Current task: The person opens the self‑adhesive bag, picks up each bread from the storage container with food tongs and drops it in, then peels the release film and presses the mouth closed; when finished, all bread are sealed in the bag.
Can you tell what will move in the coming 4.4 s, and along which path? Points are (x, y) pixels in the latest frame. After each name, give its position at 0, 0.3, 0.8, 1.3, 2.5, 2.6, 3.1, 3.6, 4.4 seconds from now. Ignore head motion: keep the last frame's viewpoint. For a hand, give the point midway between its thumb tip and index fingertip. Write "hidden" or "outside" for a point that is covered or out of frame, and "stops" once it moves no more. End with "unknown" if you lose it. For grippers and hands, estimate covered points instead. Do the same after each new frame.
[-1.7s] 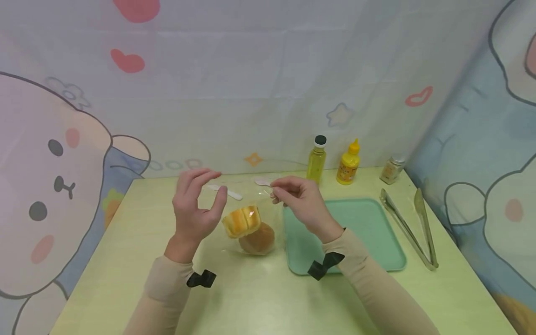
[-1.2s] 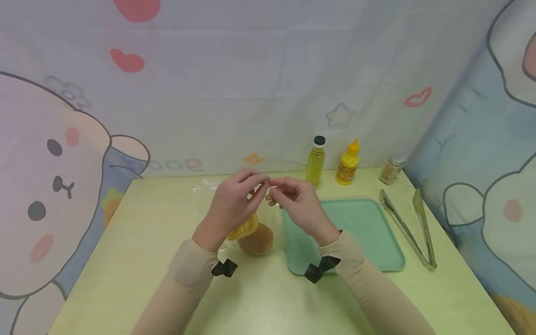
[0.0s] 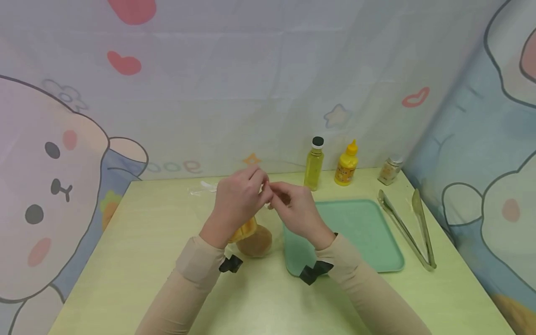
thin clear release film strip: hidden hidden (254, 177) (247, 179) (209, 178) (203, 177) (180, 182) (173, 185) hidden
left hand: (260, 183) (253, 177) (245, 166) (243, 180) (203, 176) (197, 175) (169, 176) (156, 177) (148, 190)
right hand: (264, 189) (265, 191) (271, 189) (271, 189) (278, 186) (278, 187) (279, 186) (278, 186) (270, 192)

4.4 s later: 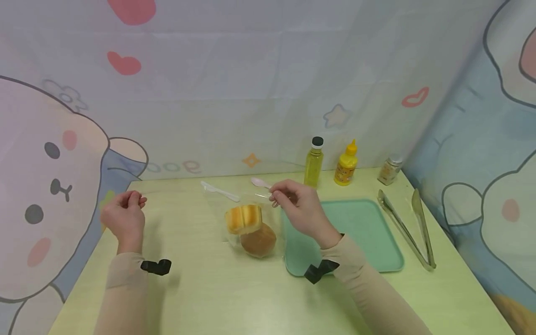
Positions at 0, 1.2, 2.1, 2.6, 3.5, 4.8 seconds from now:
clear plastic bag with two bread rolls: (250, 221) (253, 220) (247, 215) (250, 216) (250, 216) (252, 232)
left hand: (147, 190) (222, 187) (209, 183) (207, 194) (218, 197) (240, 200)
right hand: (270, 192) (279, 185) (286, 177) (294, 185) (292, 192) (245, 209)

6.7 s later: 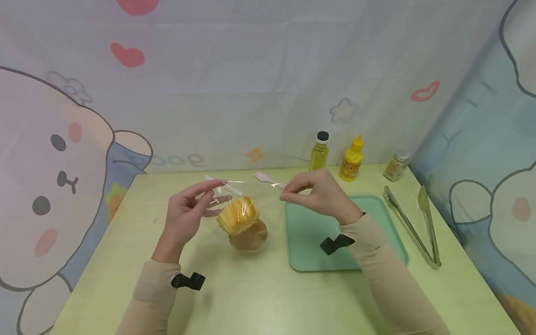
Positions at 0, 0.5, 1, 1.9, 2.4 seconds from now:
clear plastic bag with two bread rolls: (245, 216) (251, 222) (252, 236) stops
left hand: (221, 187) (224, 184) (229, 189) (231, 198) (247, 211)
right hand: (280, 195) (286, 183) (281, 187) (274, 196) (276, 192)

